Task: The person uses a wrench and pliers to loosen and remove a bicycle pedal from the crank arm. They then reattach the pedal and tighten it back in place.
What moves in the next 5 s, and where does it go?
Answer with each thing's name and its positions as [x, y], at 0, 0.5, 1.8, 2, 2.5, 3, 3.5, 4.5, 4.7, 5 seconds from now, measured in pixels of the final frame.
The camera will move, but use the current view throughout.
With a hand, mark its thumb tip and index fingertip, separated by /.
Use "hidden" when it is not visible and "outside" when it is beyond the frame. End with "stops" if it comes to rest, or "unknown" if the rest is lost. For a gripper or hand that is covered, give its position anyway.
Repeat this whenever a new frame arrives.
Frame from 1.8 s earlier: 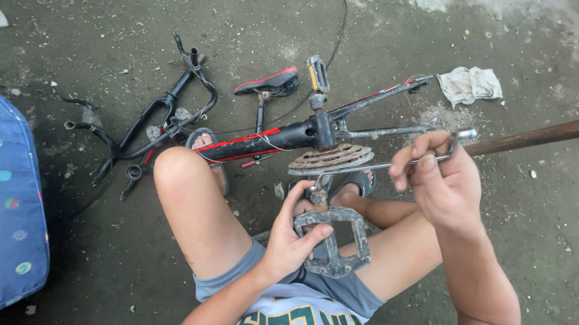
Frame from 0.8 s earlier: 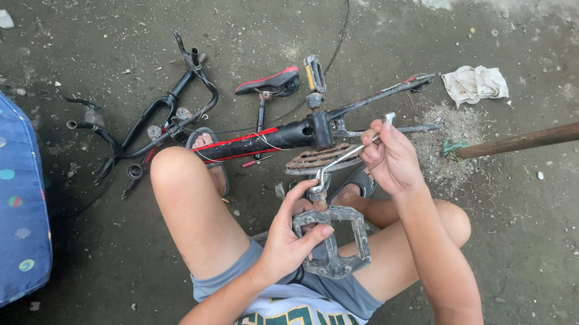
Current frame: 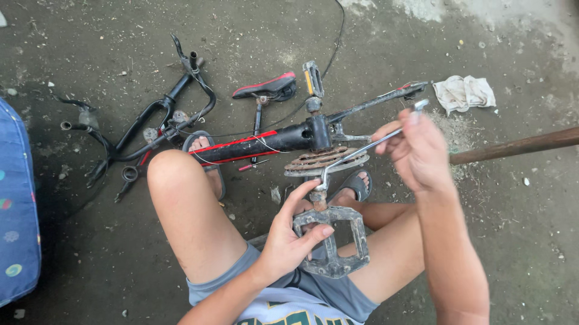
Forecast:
silver offset ring wrench: [371, 146] [393, 167] [383, 152] [354, 155] [363, 160] [392, 157] [362, 155] [386, 166] [407, 194] [376, 157]
right hand: [410, 115]/[398, 117] [442, 152]/[432, 161] [427, 126]/[420, 131] [388, 128]/[376, 129] [401, 138]/[391, 136] [439, 133]/[422, 136] [386, 138]/[381, 137] [404, 156]/[396, 150] [403, 182]/[411, 182] [398, 138]/[386, 139]

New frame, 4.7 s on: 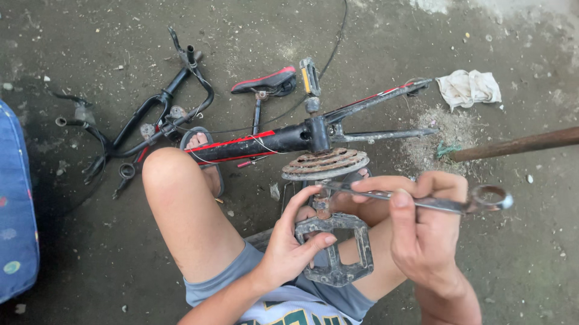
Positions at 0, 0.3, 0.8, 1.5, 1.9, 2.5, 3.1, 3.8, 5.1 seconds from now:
silver offset ring wrench: [412, 200] [379, 157] [357, 163] [402, 189] [378, 161] [391, 172] [365, 162] [405, 192] [374, 164]
right hand: [408, 187]/[416, 186] [402, 139]/[390, 140] [378, 151]/[365, 149] [398, 185]/[410, 183] [399, 147]/[389, 145] [410, 162]/[402, 161] [389, 150]/[376, 148] [398, 189]/[399, 187] [400, 149]/[388, 139]

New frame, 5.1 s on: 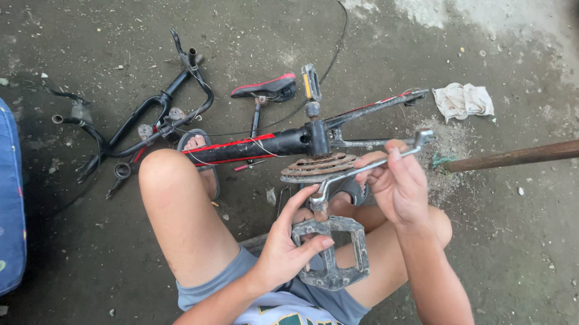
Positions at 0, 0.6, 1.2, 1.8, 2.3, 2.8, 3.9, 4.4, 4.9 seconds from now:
silver offset ring wrench: [371, 166] [355, 164] [390, 183] [367, 166] [404, 181] [367, 172] [360, 166] [350, 163] [363, 166]
right hand: [396, 152]/[385, 141] [378, 150]/[364, 149] [379, 179]/[386, 175] [389, 155]/[375, 151] [414, 177]/[412, 174] [393, 159]/[379, 155] [385, 150]/[370, 149] [370, 149]/[358, 148] [395, 149]/[380, 149]

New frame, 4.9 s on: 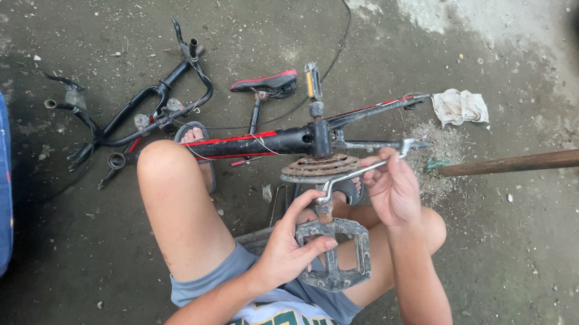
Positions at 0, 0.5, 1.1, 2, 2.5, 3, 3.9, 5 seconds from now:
silver offset ring wrench: [367, 169] [401, 171] [354, 167] [365, 171] [487, 200] [490, 180] [424, 236] [317, 199]
black and red bicycle frame with crankset: [307, 140] [305, 142] [305, 141] [307, 141] [314, 136] [324, 133] [319, 106] [315, 107]
dusty black bicycle pedal: [332, 255] [330, 255] [332, 256] [332, 254] [336, 251] [322, 243] [314, 178] [289, 184]
left hand: [333, 243]/[321, 195] [333, 243]/[322, 193] [333, 244]/[322, 196] [334, 245]/[323, 193] [335, 243]/[316, 186] [316, 233]/[307, 174] [309, 150]/[302, 120] [285, 156]/[280, 130]
right hand: [400, 153]/[385, 153] [437, 158]/[428, 154] [379, 151]/[368, 147] [393, 153]/[384, 154] [491, 209]/[502, 209] [507, 202]/[486, 202] [428, 261]/[423, 257] [331, 175]/[329, 174]

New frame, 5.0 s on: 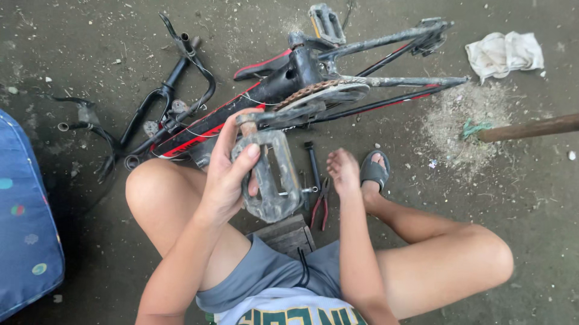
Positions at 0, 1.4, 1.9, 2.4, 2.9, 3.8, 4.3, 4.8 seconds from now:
silver offset ring wrench: [303, 190] [326, 199] hidden hidden hidden [70, 148] [148, 134] [202, 145]
black and red bicycle frame with crankset: [291, 81] [276, 101] [287, 129] [294, 133] stops
dusty black bicycle pedal: [270, 176] [271, 216] [307, 262] [314, 264] [314, 265] [314, 268] stops
left hand: [259, 147]/[256, 113] [273, 191]/[279, 176] [311, 247]/[321, 232] [321, 259]/[323, 232] [319, 263]/[316, 237] [320, 265]/[314, 240] [320, 269]/[309, 244] [318, 272]/[313, 245]
right hand: [338, 148]/[336, 147] [358, 187]/[357, 174] [421, 214]/[413, 197] [338, 167]/[354, 160] [315, 174]/[344, 171] [363, 195]/[369, 184] [397, 172]/[393, 157] [412, 169]/[411, 157]

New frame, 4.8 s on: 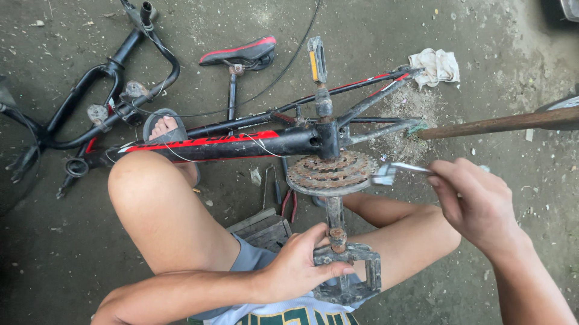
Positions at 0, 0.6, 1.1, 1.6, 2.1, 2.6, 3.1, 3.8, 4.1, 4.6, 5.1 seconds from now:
silver offset ring wrench: [423, 171] [371, 197] [387, 204] [468, 166] [376, 192] [360, 174] [363, 186] [366, 189] [333, 192] [328, 196] [376, 221]
black and red bicycle frame with crankset: [313, 142] [315, 141] [316, 143] [315, 125] [320, 96] [334, 100] [296, 89] [299, 138] [301, 138] [304, 141] [307, 139]
dusty black bicycle pedal: [347, 274] [347, 274] [345, 275] [336, 256] [328, 204] [335, 188] [308, 192] [321, 268] stops
left hand: [350, 273]/[337, 247] [351, 271]/[337, 245] [348, 272]/[337, 244] [333, 241]/[331, 219] [300, 164]/[301, 152] [277, 117]/[278, 119] [284, 162]/[283, 115] [313, 215]/[305, 185] [311, 220]/[302, 186] [309, 226]/[298, 188] [303, 218]/[300, 184]
right hand: [431, 174]/[433, 164] [383, 202]/[364, 189] [411, 217]/[382, 194] [480, 179]/[484, 162] [375, 225]/[346, 195] [329, 211]/[328, 190] [327, 222]/[325, 199] [371, 175]/[387, 178] [332, 183]/[350, 179] [322, 186]/[341, 184] [364, 228]/[385, 221]

